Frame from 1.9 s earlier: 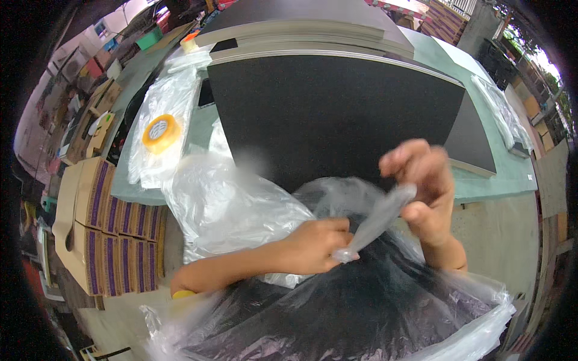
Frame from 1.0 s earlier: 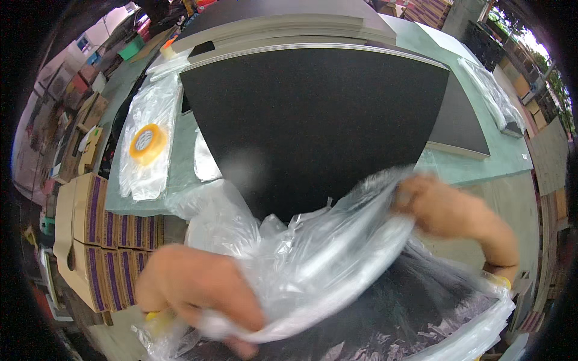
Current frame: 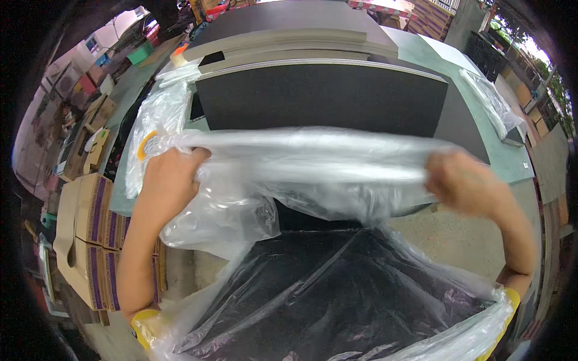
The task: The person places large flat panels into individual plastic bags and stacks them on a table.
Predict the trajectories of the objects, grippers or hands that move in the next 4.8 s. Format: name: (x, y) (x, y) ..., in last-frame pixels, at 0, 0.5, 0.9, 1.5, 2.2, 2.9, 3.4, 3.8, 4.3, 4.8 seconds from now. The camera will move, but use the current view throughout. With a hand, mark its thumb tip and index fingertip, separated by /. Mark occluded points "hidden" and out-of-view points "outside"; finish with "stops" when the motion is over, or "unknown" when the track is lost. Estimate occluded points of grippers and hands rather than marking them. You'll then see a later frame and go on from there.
bunch of clear plastic bags: (221, 217) (189, 238) (224, 209) (222, 228) (220, 223) (213, 248) (196, 254) (232, 245) (207, 237) hidden
clear plastic bag: (316, 167) (294, 247) (390, 199) (314, 154) (291, 150) (319, 198) (374, 176) (320, 184) (330, 295) (333, 291)
black and white panel: (321, 122) (321, 122) (321, 122) (321, 122) (327, 155) (329, 174) (349, 197) (324, 187) (331, 290) (334, 292)
left hand: (195, 179)/(198, 166) (196, 187)/(197, 174) (264, 268)/(270, 263) (193, 193)/(187, 192) (179, 142)/(186, 101) (186, 183)/(179, 153) (137, 183)/(145, 158) (261, 235)/(258, 224) (245, 272)/(239, 265) (255, 236)/(254, 234)
right hand: (431, 198)/(432, 178) (454, 205)/(443, 203) (453, 152)/(453, 133) (468, 128)/(463, 102) (482, 143)/(468, 107) (472, 175)/(478, 156) (483, 176)/(465, 151) (411, 217)/(408, 214) (412, 214)/(412, 217) (393, 221)/(393, 223)

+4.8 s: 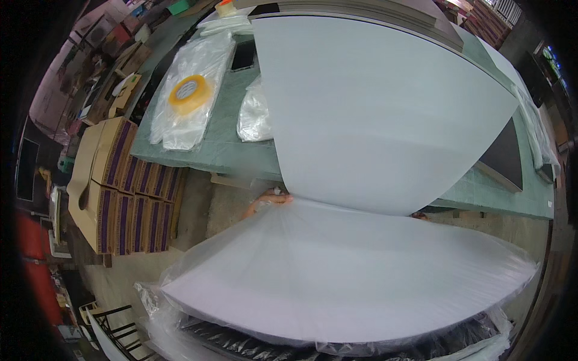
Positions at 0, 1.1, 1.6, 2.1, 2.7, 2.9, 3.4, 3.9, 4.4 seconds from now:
bunch of clear plastic bags: hidden (245, 192) (255, 191) (271, 203) (265, 194) (270, 191) (237, 193) (259, 182) (239, 242)
clear plastic bag: (348, 275) (348, 275) (350, 293) stops
black and white panel: (348, 275) (352, 293) stops
clear plastic bag: hidden hidden (337, 179) (357, 192) (348, 182) (352, 179) (339, 155) (381, 188) (400, 247)
left hand: (282, 200)/(281, 197) (322, 204)/(323, 204) (294, 112)/(294, 111) (319, 166)/(329, 159) (298, 143)/(309, 135) (304, 117)/(306, 107) (232, 129)/(226, 130) (372, 220)/(361, 211) (335, 256)/(332, 249)
right hand: (421, 218)/(421, 221) (390, 226)/(390, 216) (374, 204)/(375, 196) (416, 219)/(414, 195) (388, 207)/(385, 201) (386, 206)/(388, 208) (426, 166)/(423, 177) (405, 208)/(411, 179) (424, 297)/(412, 294)

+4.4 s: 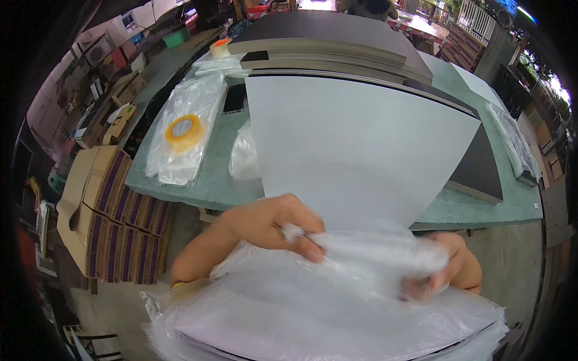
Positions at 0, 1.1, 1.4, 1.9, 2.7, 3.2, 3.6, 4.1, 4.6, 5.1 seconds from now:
bunch of clear plastic bags: (239, 257) (194, 216) (217, 216) (228, 192) (244, 248) (244, 240) (244, 230) (303, 237) (306, 206) (301, 218)
clear plastic bag: (375, 257) (369, 200) (305, 163) (354, 124) (352, 227) (341, 286) (344, 306) (389, 290) (351, 307) (351, 307)
black and white panel: (352, 149) (352, 149) (352, 149) (355, 161) (353, 230) (340, 285) (351, 307) stops
left hand: (319, 265)/(317, 262) (250, 231)/(246, 228) (189, 124)/(183, 110) (226, 114)/(255, 74) (261, 218)/(265, 212) (266, 234)/(262, 229) (334, 281)/(338, 277) (362, 204)/(361, 203) (323, 188)/(317, 167) (319, 188)/(312, 171)
right hand: (404, 298)/(394, 299) (479, 196)/(477, 179) (464, 190)/(456, 165) (490, 161)/(486, 122) (420, 238)/(417, 233) (412, 239)/(410, 244) (380, 279)/(359, 272) (340, 259)/(327, 255) (359, 227)/(352, 219) (376, 213)/(372, 205)

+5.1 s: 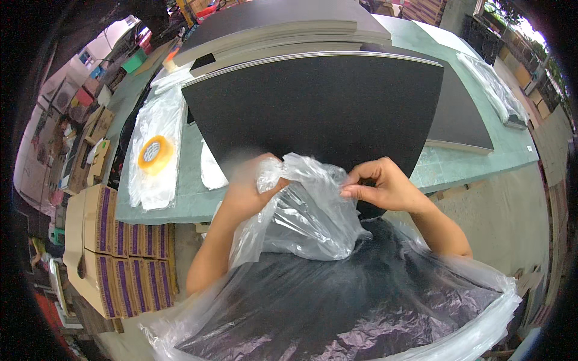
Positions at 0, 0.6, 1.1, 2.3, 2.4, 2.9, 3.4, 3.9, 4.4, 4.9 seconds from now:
bunch of clear plastic bags: (275, 217) (241, 238) (200, 222) (201, 221) (209, 226) (188, 225) (218, 208) (179, 210) (155, 155) (206, 218)
clear plastic bag: (321, 208) (329, 212) (300, 199) (357, 204) (355, 212) (345, 234) (374, 177) (298, 174) (353, 148) (274, 140)
left hand: (285, 183)/(276, 166) (317, 213)/(304, 175) (158, 203)/(154, 194) (340, 253)/(337, 230) (338, 245)/(331, 224) (310, 213)/(304, 221) (297, 252)/(295, 239) (195, 175)/(194, 175) (205, 199)/(200, 188) (150, 148)/(145, 128)
right hand: (348, 197)/(345, 188) (342, 198)/(332, 197) (374, 192)/(366, 195) (363, 226)/(366, 160) (353, 217)/(359, 193) (388, 261)/(383, 262) (434, 145)/(427, 128) (426, 191)/(415, 177) (434, 172)/(421, 154) (438, 137)/(415, 108)

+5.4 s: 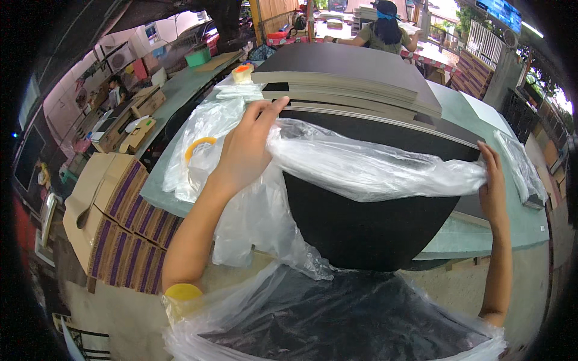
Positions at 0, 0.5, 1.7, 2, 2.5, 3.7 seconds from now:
bunch of clear plastic bags: (253, 217) (251, 227) (216, 226) (218, 223) (223, 248) (260, 231)
clear plastic bag: (370, 170) (378, 206) (352, 272) (339, 306) (346, 292) (341, 326)
black and white panel: (370, 190) (374, 203) (352, 272) (339, 306) (346, 292) (341, 326)
left hand: (263, 142)/(285, 107) (260, 167)/(278, 124) (284, 262)/(284, 258) (289, 257)/(291, 254) (272, 260)/(272, 255) (304, 173)/(306, 163)
right hand: (487, 178)/(479, 145) (492, 206)/(496, 176) (412, 298)/(410, 290) (420, 268)/(418, 271) (422, 267)/(422, 267) (365, 247)/(361, 244)

